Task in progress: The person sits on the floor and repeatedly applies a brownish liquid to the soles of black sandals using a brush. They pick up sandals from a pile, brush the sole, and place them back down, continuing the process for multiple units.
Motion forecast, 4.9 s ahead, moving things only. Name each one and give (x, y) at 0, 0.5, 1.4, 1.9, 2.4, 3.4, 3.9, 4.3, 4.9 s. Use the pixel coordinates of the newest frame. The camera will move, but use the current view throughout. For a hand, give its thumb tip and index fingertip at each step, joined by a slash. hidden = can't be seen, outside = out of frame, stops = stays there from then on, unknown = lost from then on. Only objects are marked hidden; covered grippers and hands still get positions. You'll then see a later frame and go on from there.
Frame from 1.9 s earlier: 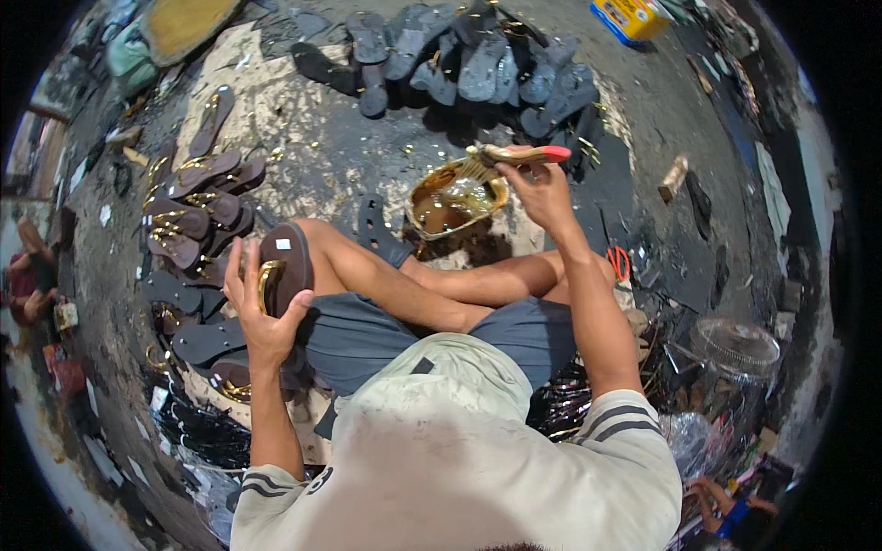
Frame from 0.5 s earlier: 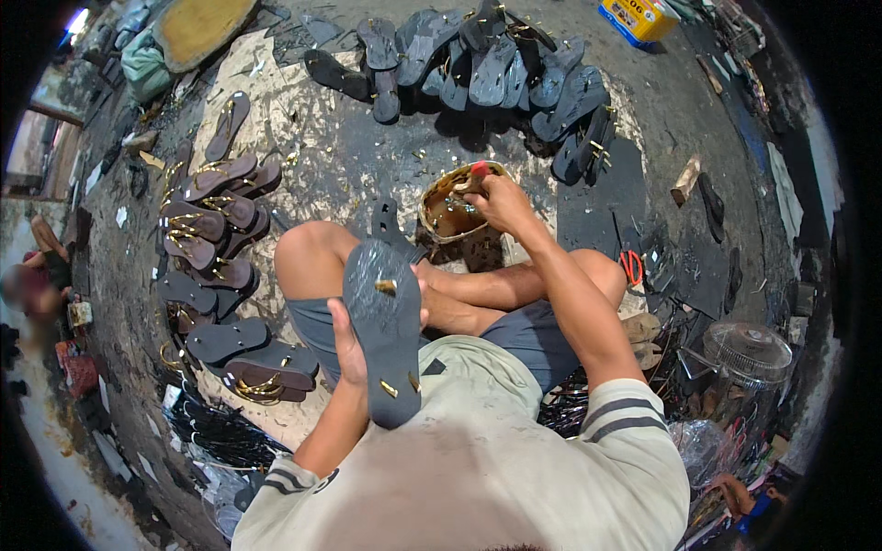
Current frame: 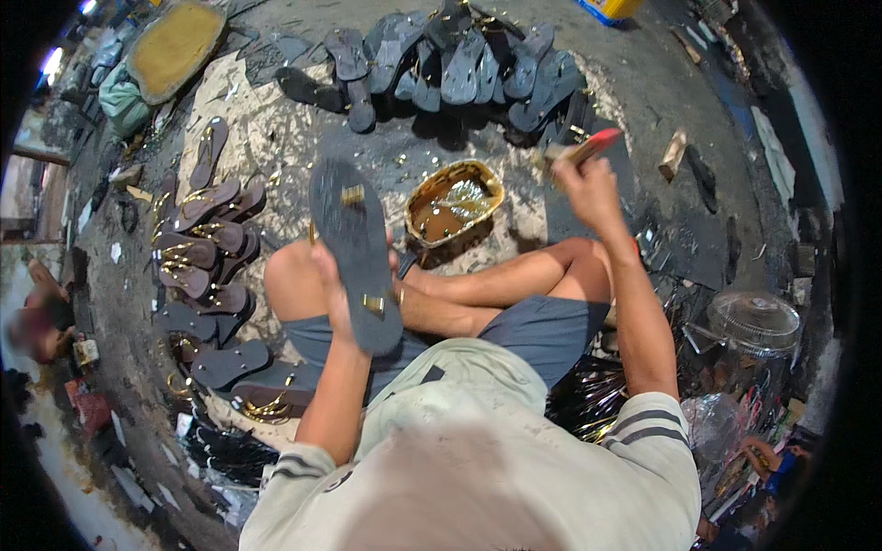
wooden brush with red handle tip: (579, 152) (440, 249) (603, 116) (640, 161) (598, 163) (609, 143) (396, 195) (388, 260) (455, 164)
black-soled sandal with gold straps: (354, 255) (351, 186) (280, 129) (310, 86) (308, 76) stops
black-soled sandal with gold straps: (186, 249) (186, 249) (186, 249) (186, 249) (202, 245) (295, 302) (355, 312) (342, 313) (356, 338)
left hand: (311, 251)/(371, 223) (305, 180)/(367, 150) (242, 120)/(271, 103) (280, 90)/(294, 94) (169, 247)/(161, 257) (331, 311)/(266, 264) (289, 274)/(324, 237) (281, 271)/(341, 230) (298, 303)/(355, 260)
right hand: (554, 171)/(557, 169) (403, 269)/(403, 238) (569, 123)/(561, 103) (629, 168)/(622, 159) (560, 161)/(555, 155) (581, 148)/(583, 136) (362, 237)/(367, 207) (367, 287)/(359, 258) (437, 190)/(444, 180)

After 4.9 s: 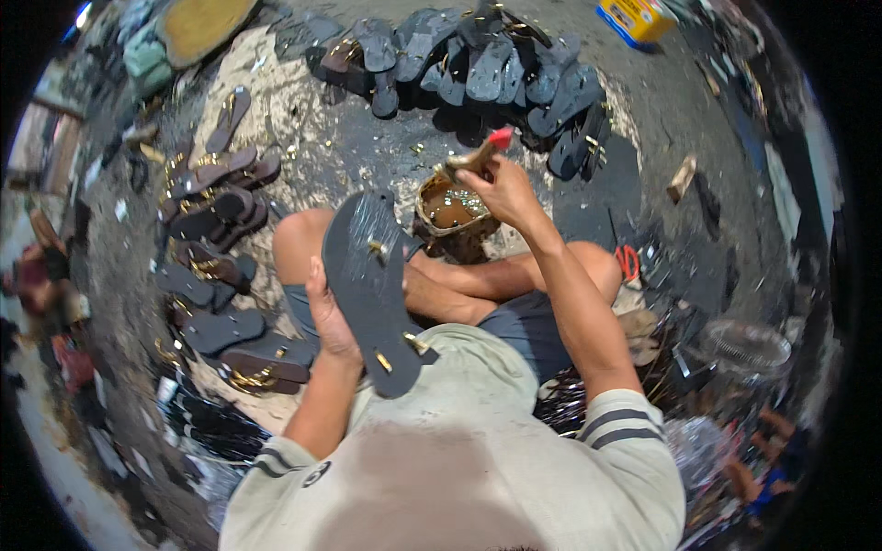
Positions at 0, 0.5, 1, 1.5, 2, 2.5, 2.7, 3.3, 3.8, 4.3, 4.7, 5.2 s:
wooden brush with red handle tip: (475, 157) (542, 181) (457, 178) (417, 257) (555, 181) (594, 184) (599, 176) (468, 186) (612, 164) (421, 175) (418, 202) (420, 219)
black-soled sandal with gold straps: (372, 292) (377, 257) (393, 179) (389, 173) (408, 139) (483, 29) stops
black-soled sandal with gold straps: (207, 216) (207, 216) (207, 216) (207, 216) (207, 216) (207, 216) (215, 217) (235, 268) (273, 256) (374, 263) (366, 265) (377, 261)
left hand: (310, 265)/(370, 231) (341, 259)/(388, 246) (338, 176)/(391, 157) (348, 174)/(396, 164) (378, 110)/(418, 112) (242, 118)/(260, 138) (168, 209)/(164, 218) (198, 269)/(194, 243) (293, 263)/(237, 233) (308, 229)/(351, 200) (303, 227)/(353, 199) (313, 221)/(378, 193)
right hand: (456, 180)/(463, 171) (533, 183)/(537, 177) (417, 210)/(423, 185) (397, 258)/(385, 243) (508, 194)/(512, 173) (584, 186)/(578, 192) (571, 175)/(566, 182) (473, 192)/(476, 182) (594, 167)/(593, 163) (380, 206)/(388, 180) (381, 222)/(382, 194) (389, 240)/(392, 213)

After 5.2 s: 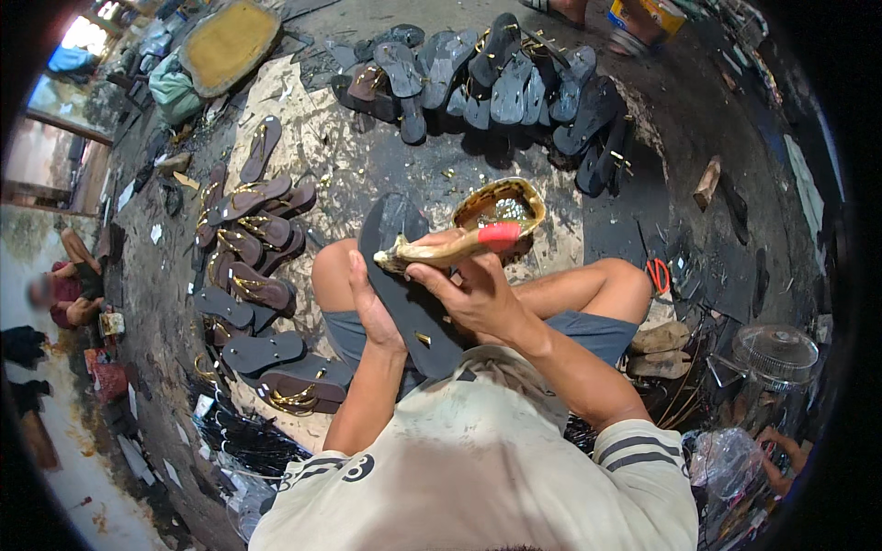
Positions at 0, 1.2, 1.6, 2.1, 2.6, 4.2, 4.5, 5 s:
wooden brush with red handle tip: (446, 248) (498, 217) (450, 185) (474, 210) (617, 208) (613, 180) (609, 157) (435, 245)
black-soled sandal with gold straps: (409, 287) (422, 209) (437, 221) (405, 200) (433, 139) (416, 60) stops
black-soled sandal with gold straps: (258, 288) (258, 288) (258, 288) (258, 288) (258, 288) (345, 284) (357, 290) (399, 287)
left hand: (345, 253)/(406, 224) (378, 188)/(425, 171) (387, 194)/(436, 181) (355, 186)/(411, 167) (387, 119)/(426, 112) (367, 307)/(335, 257) (325, 253)/(350, 239) (344, 251)/(413, 219)
right hand: (419, 270)/(420, 244) (462, 244)/(468, 216) (438, 244)/(433, 217) (446, 241)/(445, 217) (570, 214)/(578, 192) (601, 198)/(606, 187) (580, 163)/(574, 151) (410, 260)/(412, 234)

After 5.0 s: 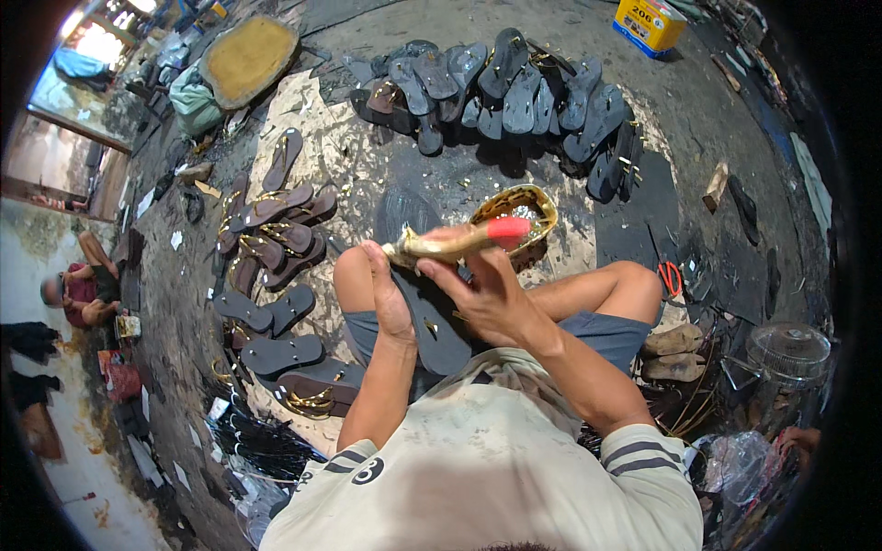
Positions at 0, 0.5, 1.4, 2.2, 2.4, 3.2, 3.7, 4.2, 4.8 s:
wooden brush with red handle tip: (455, 242) (501, 194) (499, 210) (503, 202) (492, 255) (516, 252) (753, 277) (640, 199) (505, 211)
black-soled sandal with gold straps: (420, 282) (435, 285) (445, 348) (432, 210) (424, 203) (449, 182) (621, 177) (638, 183) (658, 191)
left hand: (369, 247)/(434, 220) (376, 253)/(442, 229) (396, 332)/(458, 318) (384, 200)/(431, 178) (385, 196)/(443, 172) (416, 170)/(468, 167) (618, 154)/(616, 160) (247, 285)/(264, 289) (321, 310)/(297, 299)
right hand: (431, 257)/(433, 233) (470, 209)/(476, 188) (503, 226)/(511, 217) (467, 234)/(472, 214) (462, 265)/(464, 242) (486, 270)/(486, 246) (747, 282)/(748, 272) (638, 203)/(634, 194) (510, 219)/(510, 206)

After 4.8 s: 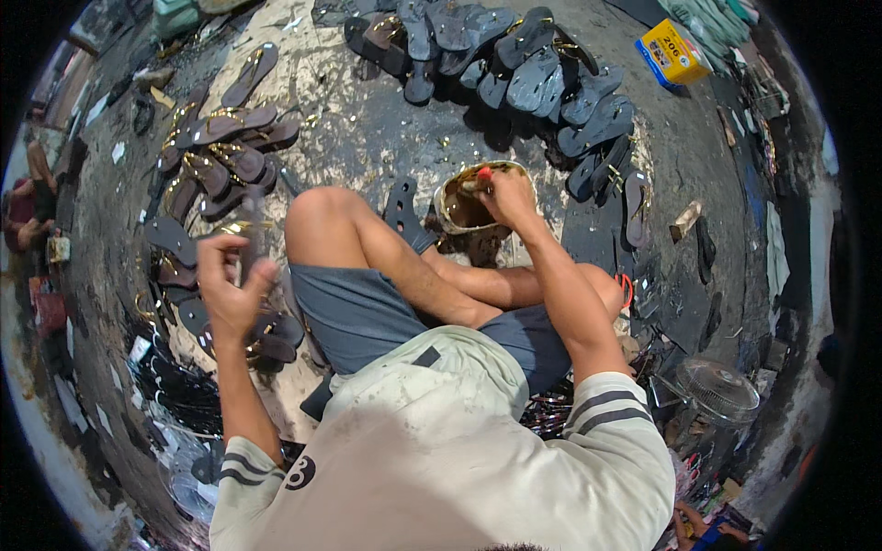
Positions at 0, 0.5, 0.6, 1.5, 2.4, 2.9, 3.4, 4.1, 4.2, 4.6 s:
wooden brush with red handle tip: (477, 182) (594, 185) (599, 171) (557, 169) (506, 160) (550, 195) (501, 189) (450, 214) (462, 176) (586, 274)
black-soled sandal with gold straps: (251, 248) (295, 238) (281, 233) (408, 238) (398, 291) (387, 276) (426, 173) (423, 161) (427, 188) (482, 176)
left hand: (262, 262)/(235, 244) (329, 265)/(267, 210) (314, 259)/(250, 207) (352, 188)/(417, 174) (337, 237)/(414, 235) (360, 270)/(402, 258) (386, 150)/(437, 140) (394, 163)/(441, 176) (384, 162)/(433, 170) (482, 159)/(492, 169)
right hand: (481, 191)/(484, 179) (575, 196)/(582, 190) (586, 178)/(585, 173) (525, 177)/(526, 158) (483, 178)/(488, 169) (545, 203)/(551, 194) (460, 233)/(460, 205) (441, 235)/(449, 216) (448, 206)/(463, 189) (567, 286)/(570, 261)

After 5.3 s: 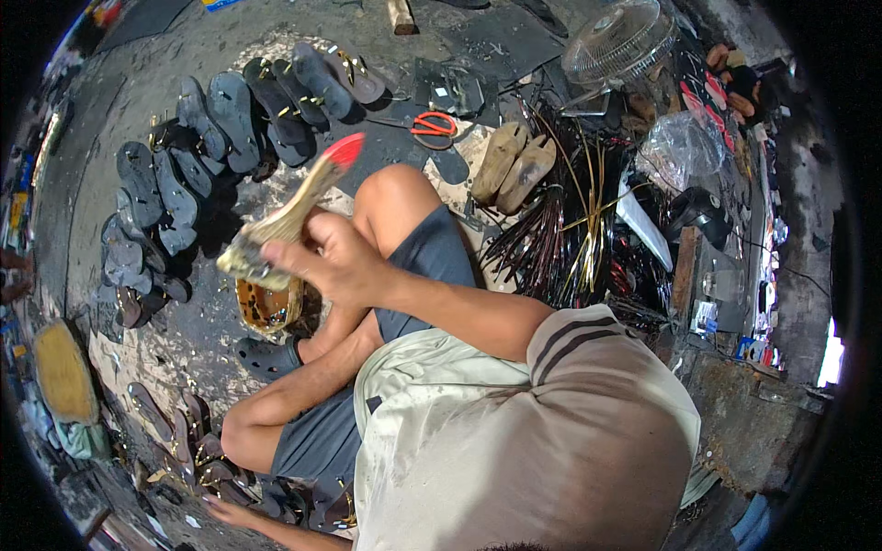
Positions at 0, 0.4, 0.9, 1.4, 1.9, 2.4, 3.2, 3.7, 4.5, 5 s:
wooden brush with red handle tip: (289, 214) (282, 221) (276, 182) (267, 251) (298, 150) (203, 371) (200, 357) (260, 275) (225, 350) (195, 373)
black-soled sandal with gold straps: hidden hidden (278, 457) (260, 508) (252, 446) (255, 428) (261, 420) (321, 439) (195, 390) (215, 370)
left hand: (213, 491)/(204, 492) (310, 495)/(315, 483) (274, 455)/(268, 466) (254, 512)/(252, 512) (275, 423)/(227, 442) (208, 451)/(210, 398) (218, 444)/(215, 377) (298, 473)/(306, 411) (170, 422)/(164, 360) (184, 391)/(183, 350)
right hand: (276, 246)/(265, 235) (276, 263)/(274, 257) (273, 209)/(275, 208) (281, 248)/(270, 245) (304, 169)/(302, 157) (210, 399)/(202, 381) (220, 393)/(203, 379) (271, 272)/(265, 262) (241, 387)/(216, 373) (207, 393)/(189, 395)

